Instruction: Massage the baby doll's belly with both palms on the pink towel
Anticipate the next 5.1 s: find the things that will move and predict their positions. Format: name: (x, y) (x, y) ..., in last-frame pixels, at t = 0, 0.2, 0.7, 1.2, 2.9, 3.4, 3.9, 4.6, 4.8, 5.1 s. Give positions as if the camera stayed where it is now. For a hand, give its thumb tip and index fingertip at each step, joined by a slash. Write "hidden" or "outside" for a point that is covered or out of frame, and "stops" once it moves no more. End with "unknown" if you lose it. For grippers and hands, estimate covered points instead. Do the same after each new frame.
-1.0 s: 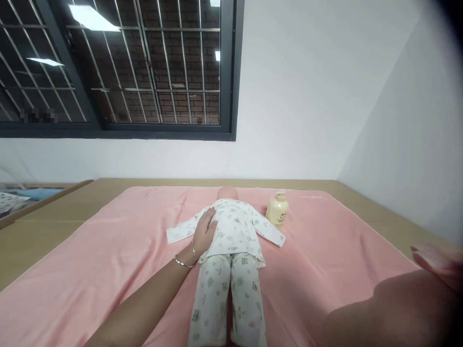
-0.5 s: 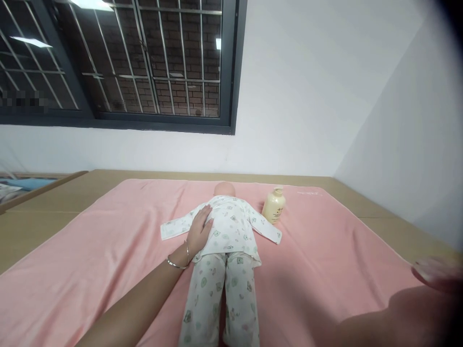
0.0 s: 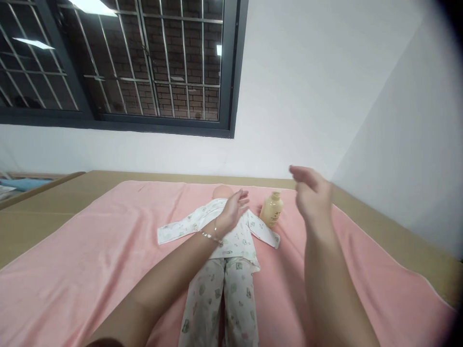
left hand: (240, 190)/(248, 191) (252, 187)/(264, 191) (244, 196)/(258, 200) (208, 201)/(225, 193) (217, 232)/(242, 237) (204, 229)/(229, 226) (201, 211)/(227, 201) (208, 203)/(213, 200) stops
right hand: (300, 189)/(291, 170) (279, 189)/(270, 178) (273, 198)/(273, 193) (191, 241)/(203, 202) (188, 303)/(198, 227) (166, 321)/(153, 298) (198, 267)/(180, 233) (226, 209)/(230, 203) (214, 219)/(209, 209) (226, 209)/(228, 203)

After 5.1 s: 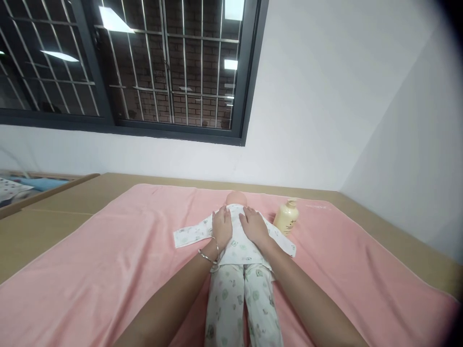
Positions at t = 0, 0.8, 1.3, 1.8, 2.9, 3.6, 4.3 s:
left hand: (227, 209)/(230, 207) (228, 210)/(231, 209) (234, 213)/(237, 213) (238, 213)/(234, 207) (239, 216)/(240, 213) (238, 213)/(237, 210) (237, 214)/(233, 211)
right hand: (242, 213)/(243, 207) (231, 222)/(225, 212) (239, 217)/(238, 215) (242, 213)/(244, 210) (245, 215)/(243, 218) (243, 213)/(241, 211) (245, 212)/(246, 209)

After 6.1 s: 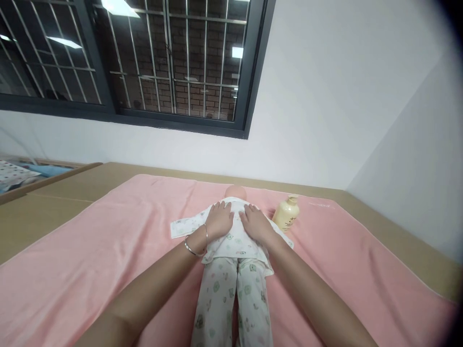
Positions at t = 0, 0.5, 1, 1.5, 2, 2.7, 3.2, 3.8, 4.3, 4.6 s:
left hand: (232, 212)/(232, 204) (233, 206)/(226, 204) (235, 210)/(234, 207) (230, 214)/(230, 214) (233, 208)/(231, 201) stops
right hand: (241, 212)/(243, 205) (246, 206)/(246, 205) (242, 209)/(240, 206) (238, 217)/(237, 213) (241, 209)/(243, 203) stops

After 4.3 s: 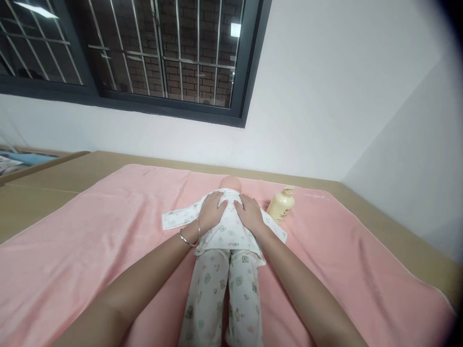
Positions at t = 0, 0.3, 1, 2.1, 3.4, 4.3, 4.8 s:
left hand: (226, 200)/(226, 194) (226, 200)/(226, 194) (226, 201)/(224, 195) (228, 208)/(229, 207) (226, 203)/(225, 195) stops
right hand: (236, 201)/(237, 195) (235, 202)/(238, 195) (233, 203)/(235, 194) (231, 212)/(228, 205) (232, 204)/(233, 194) stops

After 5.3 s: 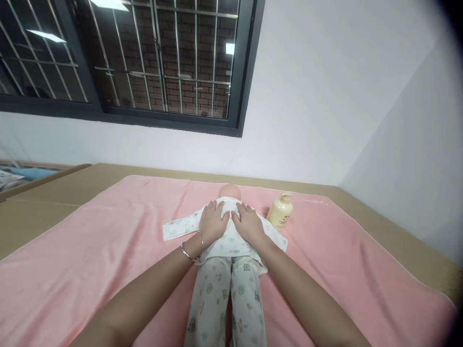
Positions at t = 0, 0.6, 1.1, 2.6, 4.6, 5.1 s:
left hand: (227, 212)/(224, 203) (229, 213)/(226, 201) (227, 212)/(226, 202) (248, 188)/(253, 189) (227, 268)/(231, 232) (215, 201)/(237, 200)
right hand: (234, 212)/(237, 204) (234, 213)/(233, 202) (232, 215)/(233, 204) (277, 192)/(287, 177) (192, 336)/(197, 258) (201, 298)/(216, 233)

